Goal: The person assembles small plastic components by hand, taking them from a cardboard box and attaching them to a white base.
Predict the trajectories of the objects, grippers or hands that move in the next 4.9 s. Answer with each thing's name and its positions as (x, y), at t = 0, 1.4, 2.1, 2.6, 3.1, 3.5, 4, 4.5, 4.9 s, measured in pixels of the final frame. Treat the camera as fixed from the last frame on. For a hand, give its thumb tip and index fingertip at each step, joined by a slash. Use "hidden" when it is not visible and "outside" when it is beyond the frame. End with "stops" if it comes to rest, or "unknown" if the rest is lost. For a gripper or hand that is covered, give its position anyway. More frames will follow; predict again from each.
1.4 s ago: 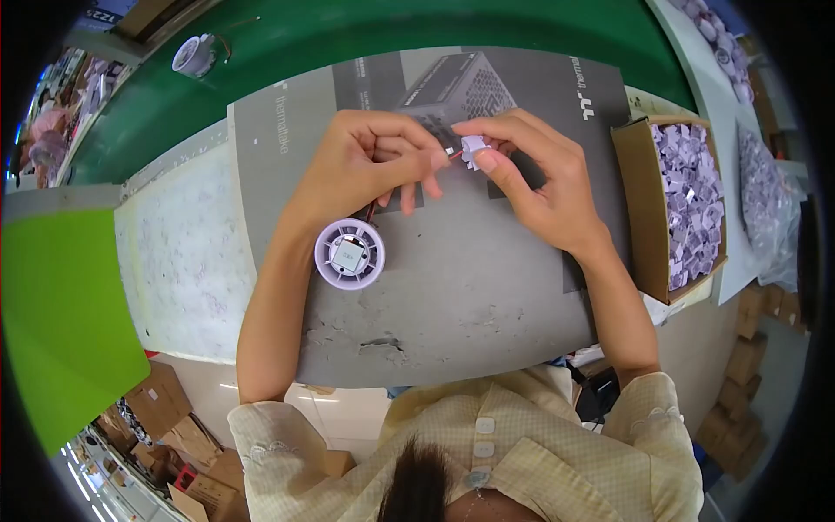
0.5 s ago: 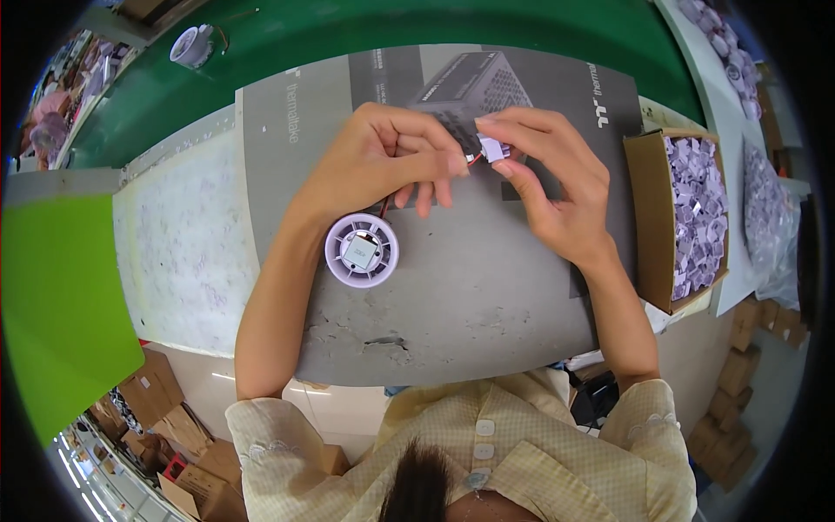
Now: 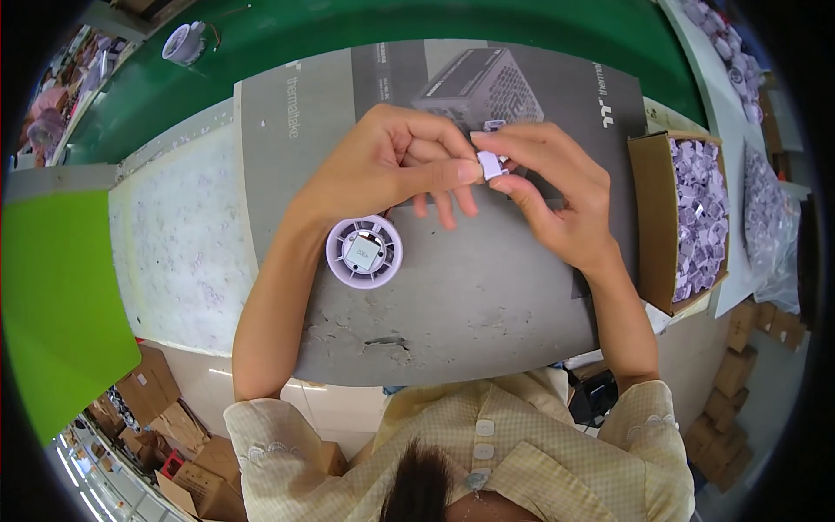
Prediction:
round lilac fan housing with wires: (364, 251) (393, 219) (423, 174) (448, 168) (462, 170) (469, 182) (474, 199) (484, 182) (450, 150)
small lilac plastic hinge piece: (491, 164) (448, 206) (493, 170) (519, 153) (534, 162) (534, 164) (543, 177) (539, 155) (509, 161)
left hand: (478, 166)/(474, 177) (362, 254)/(403, 164) (408, 254)/(432, 142) (445, 248)/(465, 127) (457, 263)/(478, 125) (465, 265)/(485, 130) (475, 268)/(491, 144) (482, 269)/(487, 122) (379, 160)/(450, 103)
right hand: (496, 176)/(484, 140) (459, 220)/(428, 163) (491, 185)/(497, 158) (513, 173)/(523, 145) (529, 187)/(543, 152) (528, 188)/(536, 157) (534, 196)/(544, 168) (529, 173)/(544, 135) (541, 164)/(556, 148)

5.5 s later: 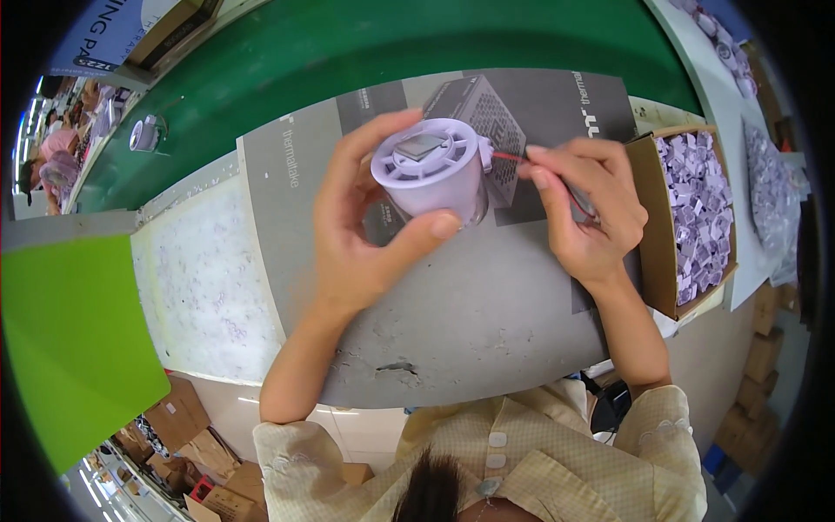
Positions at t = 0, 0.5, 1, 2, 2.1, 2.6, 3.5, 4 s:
round lilac fan housing with wires: (431, 172) (477, 202) (452, 211) (221, 73) (233, 84) (217, 93) stops
small lilac plastic hinge piece: (485, 153) (482, 153) (478, 153) hidden hidden (229, 76) stops
small lilac plastic hinge piece: hidden hidden hidden hidden hidden (490, 174) (524, 139) (534, 145)
left hand: (458, 231)/(409, 112) (489, 240)/(450, 152) (490, 257)/(416, 145) (227, 82)/(204, 61) (235, 100)/(220, 64) (377, 103)/(373, 51) (505, 148)/(506, 168) (522, 156)/(530, 179)
right hand: (533, 167)/(537, 148) (512, 240)/(489, 221) (538, 230)/(567, 198) (489, 211)/(463, 181) (493, 212)/(467, 179) (492, 217)/(468, 173) (527, 156)/(532, 113) (556, 149)/(537, 122)

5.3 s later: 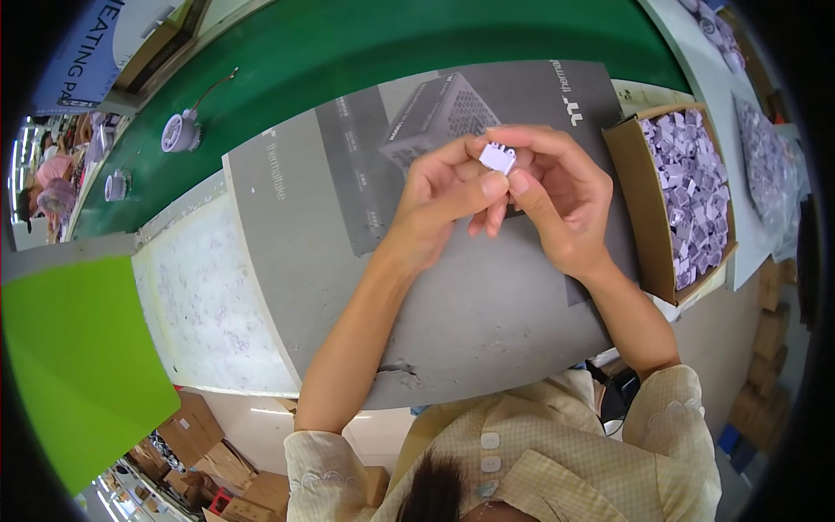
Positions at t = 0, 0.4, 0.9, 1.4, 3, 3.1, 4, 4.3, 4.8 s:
small lilac plastic hinge piece: (497, 158) (496, 161) (504, 158) (502, 161) (498, 172) (498, 172) (507, 157) (482, 125) (502, 131)
left hand: (497, 176)/(508, 165) (490, 178)/(510, 165) (472, 180)/(518, 140) (486, 178)/(507, 162) (481, 186)/(482, 171) (482, 186)/(481, 171) (493, 168)/(502, 174) (490, 147)/(473, 149) (498, 156)/(489, 144)
right hand: (511, 173)/(492, 135) (512, 172)/(493, 138) (512, 172)/(504, 132) (512, 172)/(503, 140) (506, 174)/(499, 149) (506, 174)/(498, 149) (512, 171)/(510, 133) (518, 151)/(505, 118) (513, 141)/(515, 112)

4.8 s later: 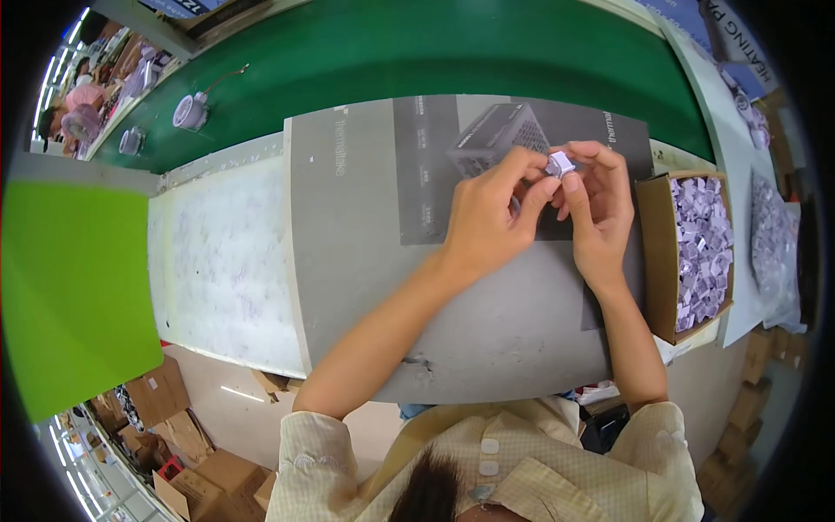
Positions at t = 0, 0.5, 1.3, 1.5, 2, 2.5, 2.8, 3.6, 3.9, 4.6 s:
small lilac plastic hinge piece: (560, 163) (570, 167) (576, 168) (571, 168) (566, 170) (568, 169) (569, 170) (567, 171) (562, 154) (536, 158)
left hand: (552, 184)/(546, 172) (549, 182)/(544, 166) (557, 196)/(550, 169) (555, 195)/(547, 173) (549, 187)/(541, 169) (551, 184)/(542, 173) (552, 184)/(543, 171) (546, 182)/(537, 171) (548, 183)/(539, 176) (537, 189)/(531, 188)
right hand: (568, 174)/(574, 150) (567, 183)/(590, 151) (578, 183)/(585, 141) (583, 177)/(567, 144) (578, 177)/(556, 146) (579, 179)/(559, 146) (578, 180)/(561, 146) (576, 181)/(559, 146) (570, 162)/(559, 140) (537, 173)/(534, 146)

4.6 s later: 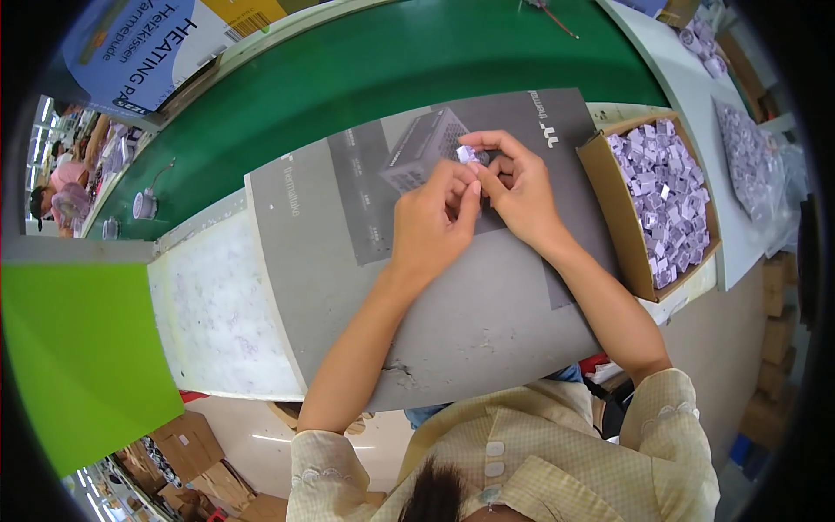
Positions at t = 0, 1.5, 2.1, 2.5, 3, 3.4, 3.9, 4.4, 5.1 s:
small lilac plastic hinge piece: (468, 155) (467, 155) (443, 181) (438, 193) (483, 136) (474, 139) (482, 149) (474, 159) (472, 162)
round lilac fan housing with wires: (538, 3) (538, 3) (467, 73) (419, 129) (370, 194) (363, 253) stops
left hand: (475, 185)/(468, 185) (477, 188)/(472, 185) (435, 22)/outside (485, 44)/(471, 6) (379, 227)/(339, 174) (406, 219)/(394, 204) (453, 175)/(452, 197) (454, 174)/(446, 200) (457, 176)/(448, 204)
right hand: (474, 169)/(465, 145) (476, 169)/(466, 145) (450, 191)/(441, 167) (449, 204)/(438, 179) (489, 149)/(479, 125) (474, 151)/(466, 128) (488, 158)/(474, 131) (479, 168)/(462, 140) (481, 174)/(465, 143)

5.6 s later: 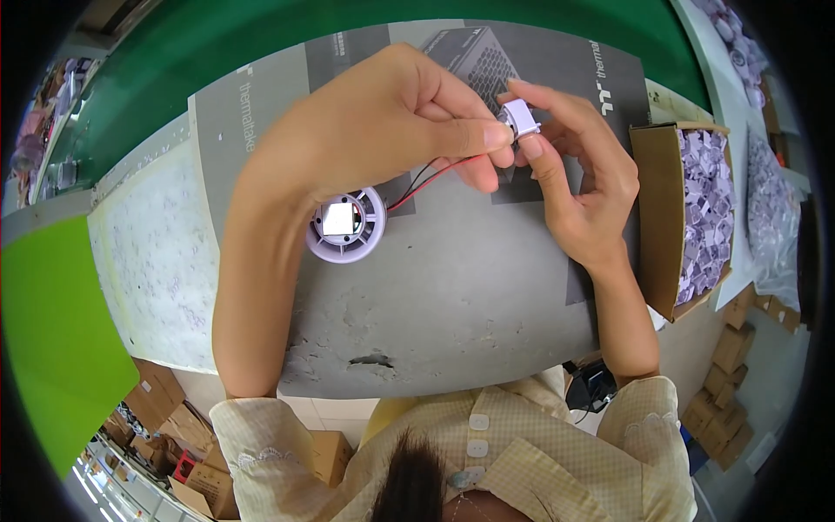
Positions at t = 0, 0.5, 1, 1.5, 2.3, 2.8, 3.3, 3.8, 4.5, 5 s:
small lilac plastic hinge piece: (518, 119) (523, 132) (517, 129) (484, 146) (485, 157) (521, 134) (553, 122) (570, 121) (576, 114) (589, 133)
round lilac fan housing with wires: (344, 222) (344, 222) (344, 222) (375, 194) (424, 153) (453, 136) (482, 129) (507, 121) (522, 93) (542, 110)
left hand: (508, 134)/(500, 155) (515, 127)/(490, 149) (460, 175)/(434, 161) (427, 180)/(413, 164) (410, 201)/(410, 118) (459, 213)/(442, 121) (487, 208)/(469, 105) (528, 207)/(502, 98) (517, 163)/(520, 32) (531, 177)/(541, 40)
right hand: (523, 134)/(520, 90) (522, 144)/(522, 99) (519, 147)/(523, 107) (499, 162)/(497, 128) (494, 176)/(497, 134) (523, 156)/(532, 111) (554, 149)/(565, 118) (567, 151)/(580, 118) (583, 147)/(628, 123) (580, 147)/(641, 117)

